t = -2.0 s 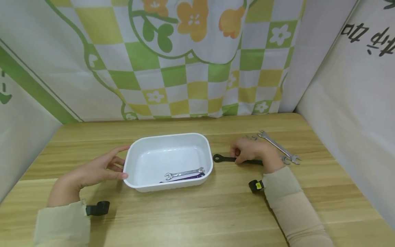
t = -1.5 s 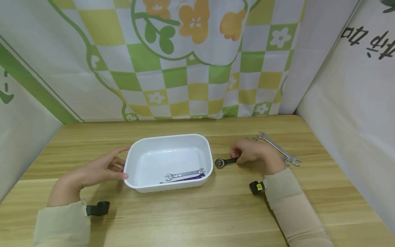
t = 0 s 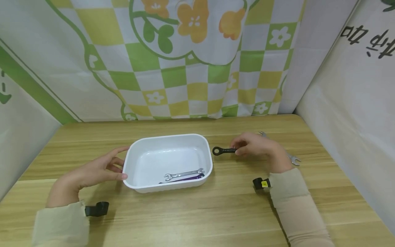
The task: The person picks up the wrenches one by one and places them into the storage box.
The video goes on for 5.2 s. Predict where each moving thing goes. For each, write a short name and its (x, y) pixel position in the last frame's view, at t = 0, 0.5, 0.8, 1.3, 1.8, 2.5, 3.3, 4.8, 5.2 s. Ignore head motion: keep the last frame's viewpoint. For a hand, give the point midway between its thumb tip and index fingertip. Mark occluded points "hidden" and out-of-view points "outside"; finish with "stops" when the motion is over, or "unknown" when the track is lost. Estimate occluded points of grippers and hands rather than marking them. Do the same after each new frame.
black combination wrench: (241, 150) (240, 146) (238, 144) (228, 146) (211, 150) (181, 148) (173, 159) (173, 168) (173, 168)
right hand: (227, 151) (226, 147) (224, 145) (215, 148) (199, 152) (173, 151) (162, 161) (166, 167) (167, 164)

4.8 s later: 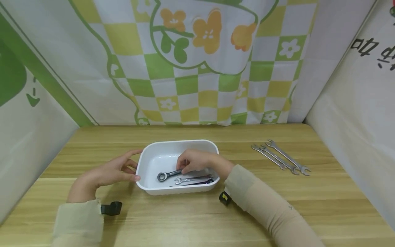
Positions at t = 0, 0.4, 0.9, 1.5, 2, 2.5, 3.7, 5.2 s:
right hand: (176, 170) (177, 167) (185, 160) (203, 154) (226, 143) (241, 138) (270, 141) (271, 154)

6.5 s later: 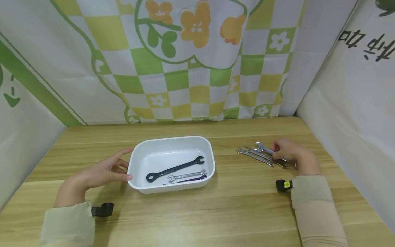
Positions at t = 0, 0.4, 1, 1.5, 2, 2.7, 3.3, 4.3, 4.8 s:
large silver open-end wrench: (276, 154) (277, 153) (277, 152) (277, 151) (276, 149) (270, 147) (261, 149) (245, 152) (237, 153)
right hand: (267, 154) (264, 152) (262, 150) (262, 148) (260, 146) (254, 145) (245, 146) (230, 150) (223, 153)

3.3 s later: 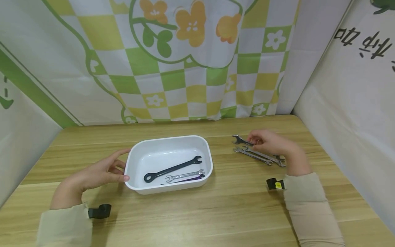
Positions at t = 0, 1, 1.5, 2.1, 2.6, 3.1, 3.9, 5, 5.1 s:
large silver open-end wrench: (258, 148) (242, 151) (235, 152) (220, 154) (207, 155) (189, 158) (178, 164) (182, 167) (182, 167)
right hand: (243, 145) (227, 149) (221, 153) (207, 155) (195, 156) (178, 157) (168, 165) (173, 169) (173, 168)

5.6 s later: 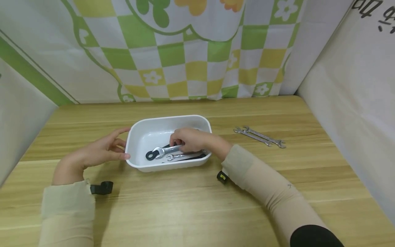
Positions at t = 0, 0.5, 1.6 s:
right hand: (172, 148) (176, 145) (207, 127)

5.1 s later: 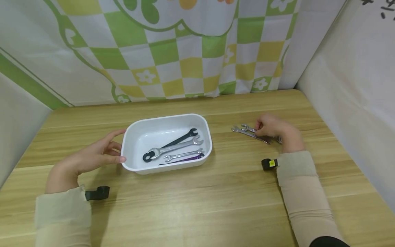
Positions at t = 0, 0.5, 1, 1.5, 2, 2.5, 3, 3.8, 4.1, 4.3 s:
medium silver open-end wrench: (263, 134) (262, 134) (262, 133) (262, 132) (262, 131) (261, 129) (253, 125) (238, 128) (232, 131) (228, 131)
right hand: (249, 133) (250, 133) (247, 132) (246, 131) (245, 129) (243, 126) (237, 125) (223, 128) (218, 132) (215, 132)

